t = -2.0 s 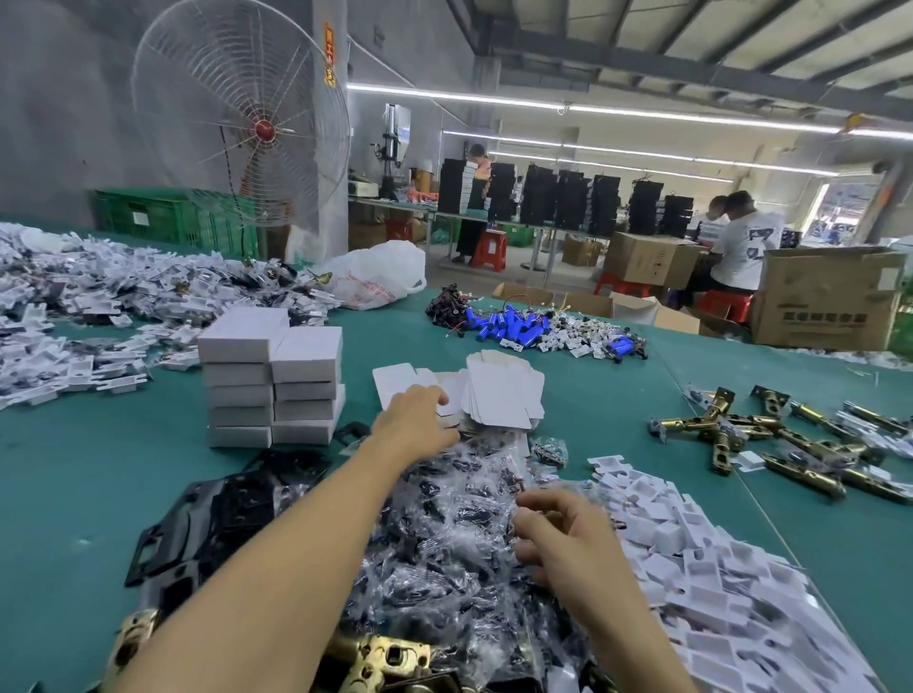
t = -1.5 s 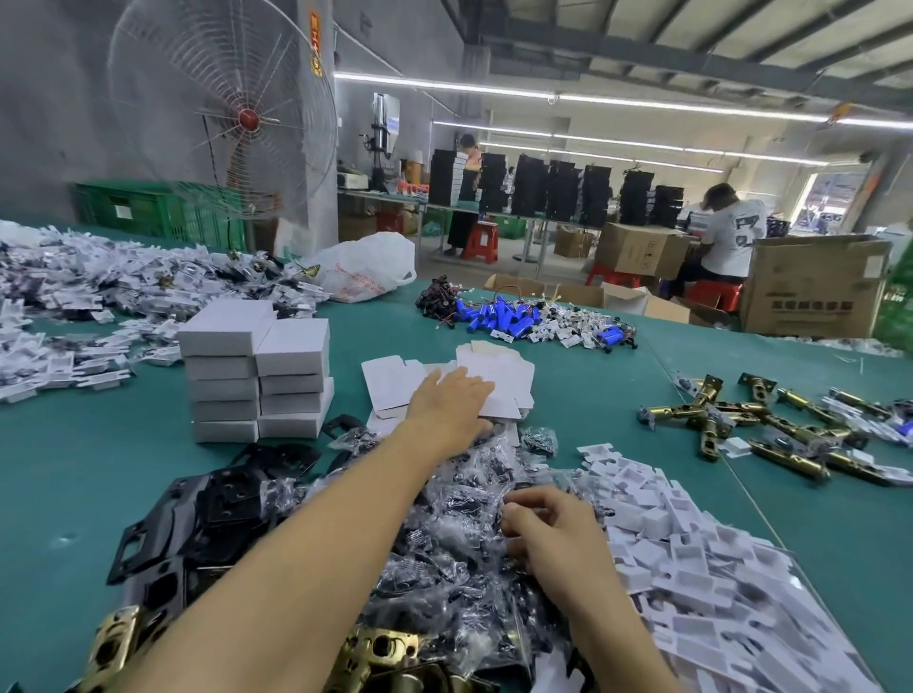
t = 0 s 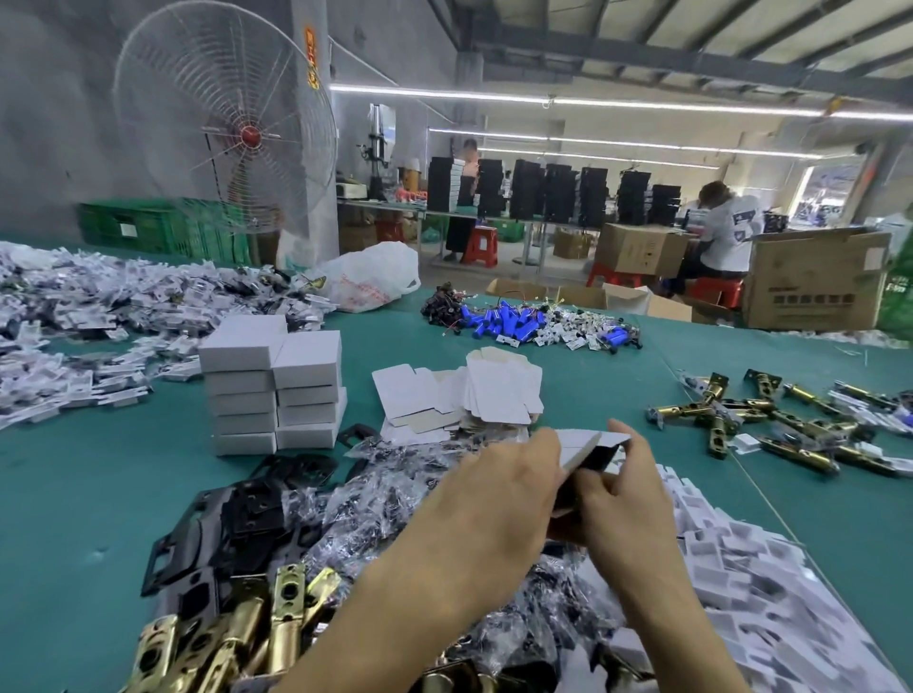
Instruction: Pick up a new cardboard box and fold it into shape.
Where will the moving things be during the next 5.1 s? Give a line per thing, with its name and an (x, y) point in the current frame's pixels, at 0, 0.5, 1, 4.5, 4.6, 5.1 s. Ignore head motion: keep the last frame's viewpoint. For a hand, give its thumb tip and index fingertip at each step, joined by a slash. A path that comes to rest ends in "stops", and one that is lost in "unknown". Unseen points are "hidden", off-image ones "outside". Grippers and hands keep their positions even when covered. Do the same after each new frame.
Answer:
white cardboard box: (582, 451) (566, 446) (478, 469) (504, 463) (506, 475) (490, 463)
left hand: (558, 460)/(548, 478) (564, 404)/(492, 379) (492, 394)/(479, 399) (535, 499)/(502, 388) (529, 515)/(494, 414) (522, 496)/(484, 425)

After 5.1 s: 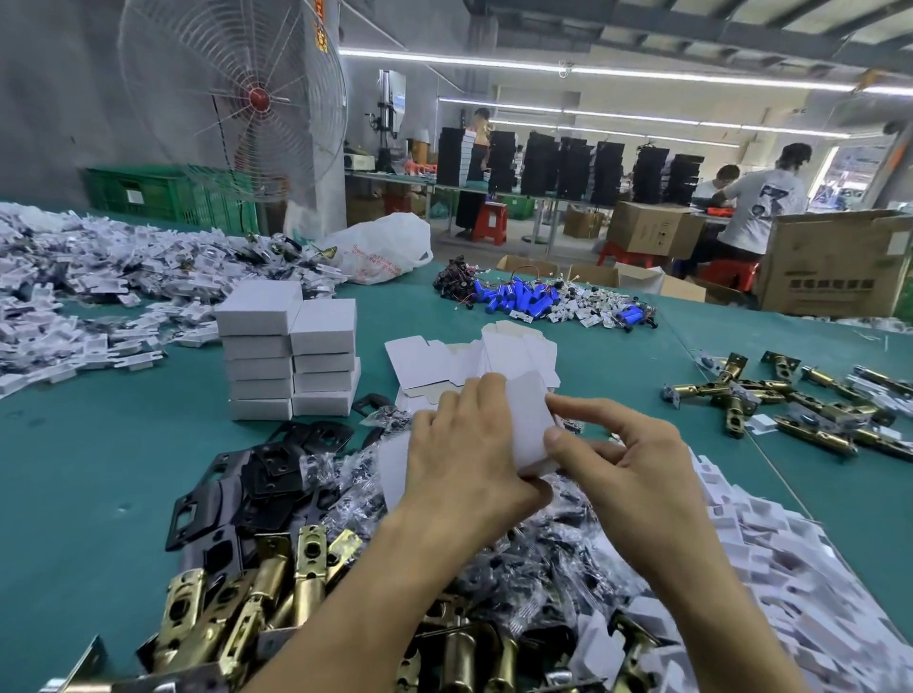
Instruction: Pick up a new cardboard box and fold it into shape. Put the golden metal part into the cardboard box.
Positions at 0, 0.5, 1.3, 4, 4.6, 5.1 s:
white cardboard box: (514, 432) (528, 420) (564, 358) (403, 294) (441, 320) (550, 384)
golden metal latch: hidden hidden hidden hidden (543, 403) (705, 326)
left hand: (544, 466)/(507, 395) (557, 441)/(515, 369) (555, 374)/(509, 360) (451, 288)/(457, 288) (515, 342)/(491, 297) (586, 487)/(556, 361)
right hand: (549, 434)/(541, 397) (533, 418)/(533, 366) (649, 367)/(668, 340) unknown

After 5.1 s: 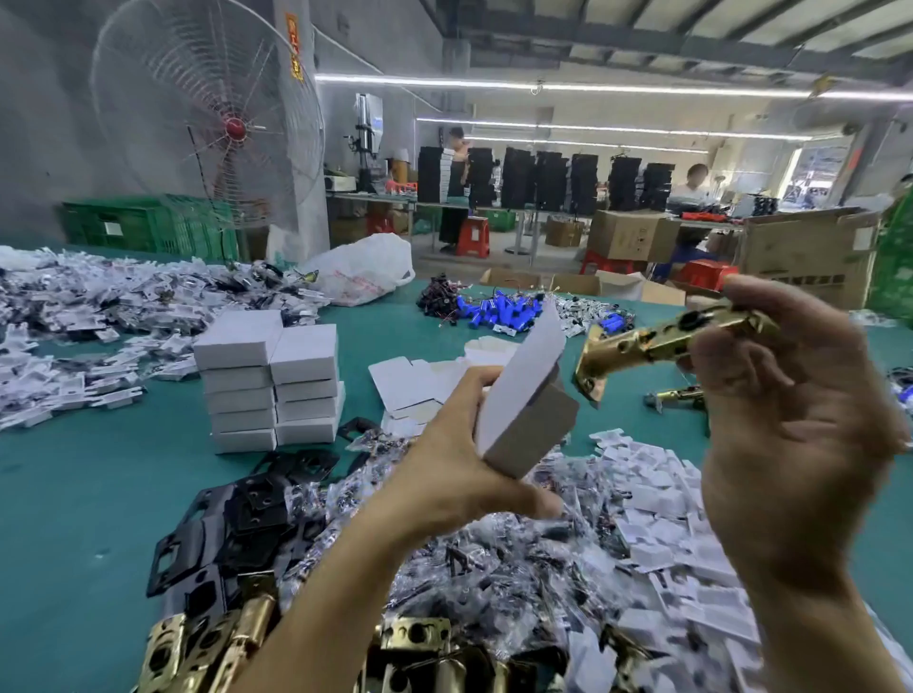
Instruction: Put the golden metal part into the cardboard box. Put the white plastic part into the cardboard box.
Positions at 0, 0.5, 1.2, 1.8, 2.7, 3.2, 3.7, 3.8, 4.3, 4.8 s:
white cardboard box: (525, 403) (536, 423) (552, 433) (465, 362) (497, 377) (495, 362) (532, 405) (534, 406) (557, 424) (552, 425)
golden metal latch: (663, 343) (631, 361) (577, 394) hidden hidden hidden hidden hidden hidden hidden
white plastic part: hidden hidden hidden hidden (642, 446) (648, 320) (613, 343) (606, 343) (609, 383) (592, 433)
left hand: (565, 504)/(530, 379) (562, 519)/(549, 407) (585, 529)/(571, 402) (523, 407)/(518, 370) (537, 414)/(510, 390) (530, 413)/(508, 384) (546, 416)/(516, 399) (550, 421)/(520, 398) (537, 441)/(535, 426) (553, 473)/(569, 459)
right hand: (702, 327)/(735, 282) (658, 350)/(683, 294) (570, 408)/(586, 390) (638, 529)/(623, 494) (649, 414)/(639, 427) (668, 330)/(677, 318) (644, 317)/(647, 285) (634, 352)/(638, 327) (603, 385)/(623, 355) (575, 440)/(551, 415)

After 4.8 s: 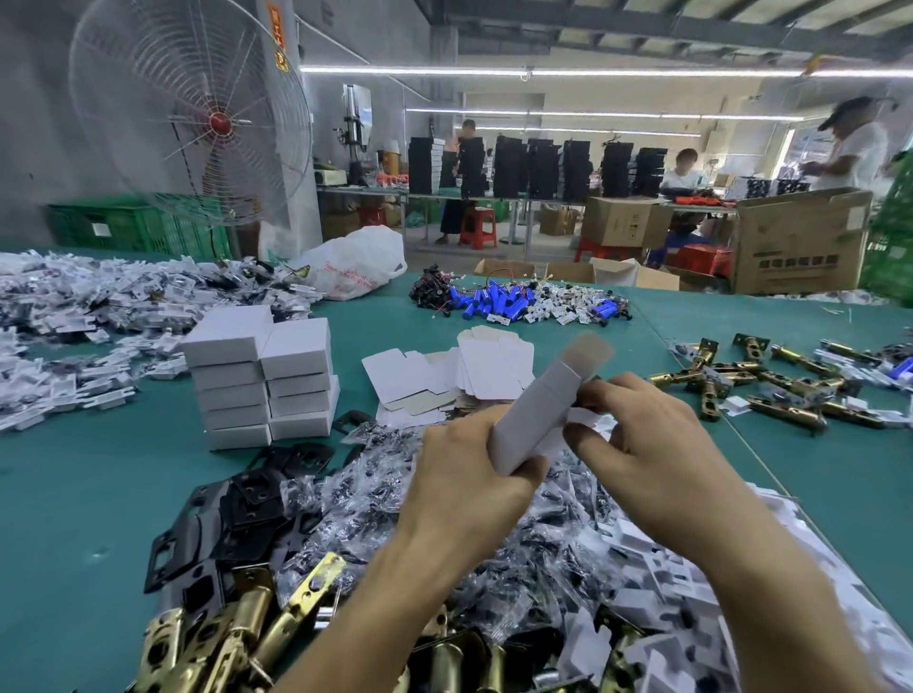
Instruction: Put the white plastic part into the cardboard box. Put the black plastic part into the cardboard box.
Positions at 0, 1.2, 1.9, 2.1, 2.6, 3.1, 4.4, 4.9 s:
white cardboard box: (542, 410) (491, 369) (524, 394) (528, 402) (526, 413) (495, 375) (338, 301) (347, 301)
white plastic part: (582, 417) (595, 304) (568, 368) (566, 377) hidden hidden hidden hidden
left hand: (544, 458)/(559, 443) (524, 392)/(494, 374) (517, 416)/(492, 352) (523, 419)/(503, 388) (532, 451)/(538, 433) (534, 407)/(490, 376) (385, 320)/(321, 292) (394, 323)/(331, 294)
right hand: (565, 425)/(541, 400) (636, 311)/(653, 260) (596, 358)/(590, 330) (590, 370)/(577, 352) (594, 407)/(544, 380) (539, 419)/(526, 408) unknown

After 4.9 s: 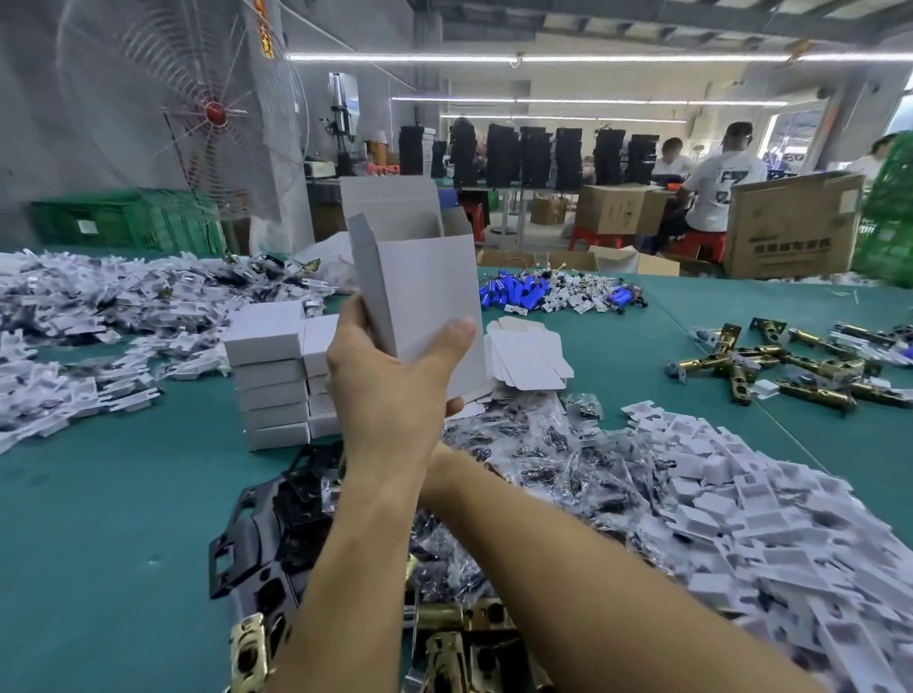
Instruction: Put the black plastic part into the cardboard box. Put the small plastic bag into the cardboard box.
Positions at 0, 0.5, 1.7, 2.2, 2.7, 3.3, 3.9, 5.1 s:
white cardboard box: (421, 293) (446, 304) (565, 368) (559, 359) (595, 383) (594, 392) (574, 386) (534, 381)
black plate with holes: hidden (501, 404) (707, 336) (730, 290) (621, 369) (614, 386) hidden hidden
left hand: (473, 315)/(401, 286) (491, 325)/(438, 302) (587, 420)/(568, 375) (613, 421)/(586, 376) (613, 434)/(627, 404) (618, 455)/(608, 415) (603, 429)/(581, 405) (563, 405)/(539, 388)

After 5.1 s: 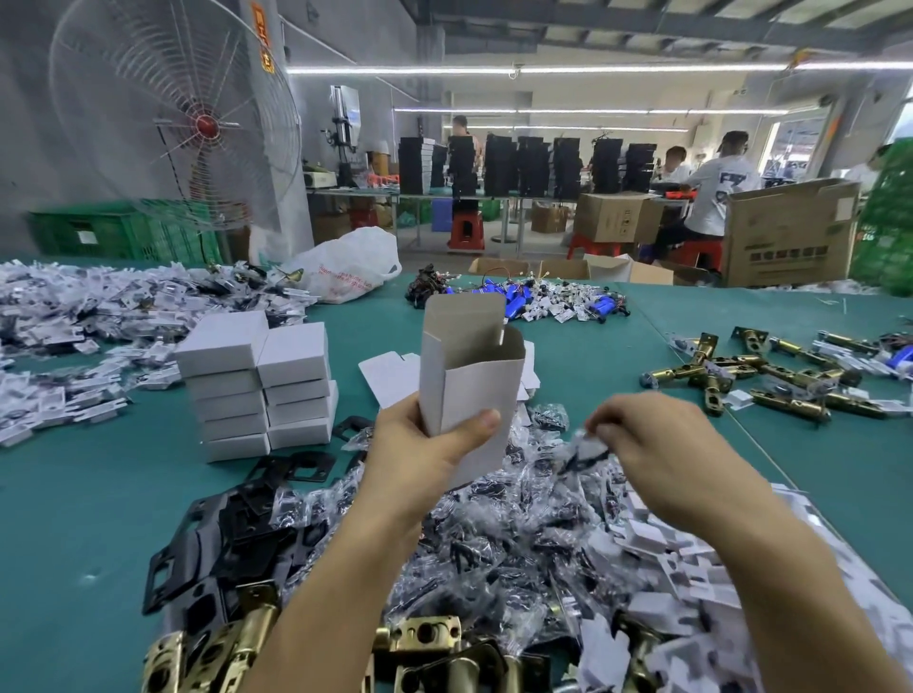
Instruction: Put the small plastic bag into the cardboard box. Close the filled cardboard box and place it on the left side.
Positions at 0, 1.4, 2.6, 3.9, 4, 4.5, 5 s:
white cardboard box: (472, 393) (521, 430) (521, 428) (521, 495) stops
small clear plastic bag of screws: (582, 453) hidden (515, 380) hidden hidden hidden hidden
left hand: (500, 418)/(478, 401) (546, 470)/(547, 437) (551, 453)/(542, 415) (536, 450)/(516, 464) (537, 449)/(519, 459) (529, 461)/(471, 436) (505, 435)/(509, 415)
right hand: (604, 416)/(581, 431) (552, 410)/(529, 413) (556, 402)/(557, 350) (555, 411)/(561, 371) (548, 413)/(533, 382) (532, 447)/(527, 423) (548, 437)/(535, 424)

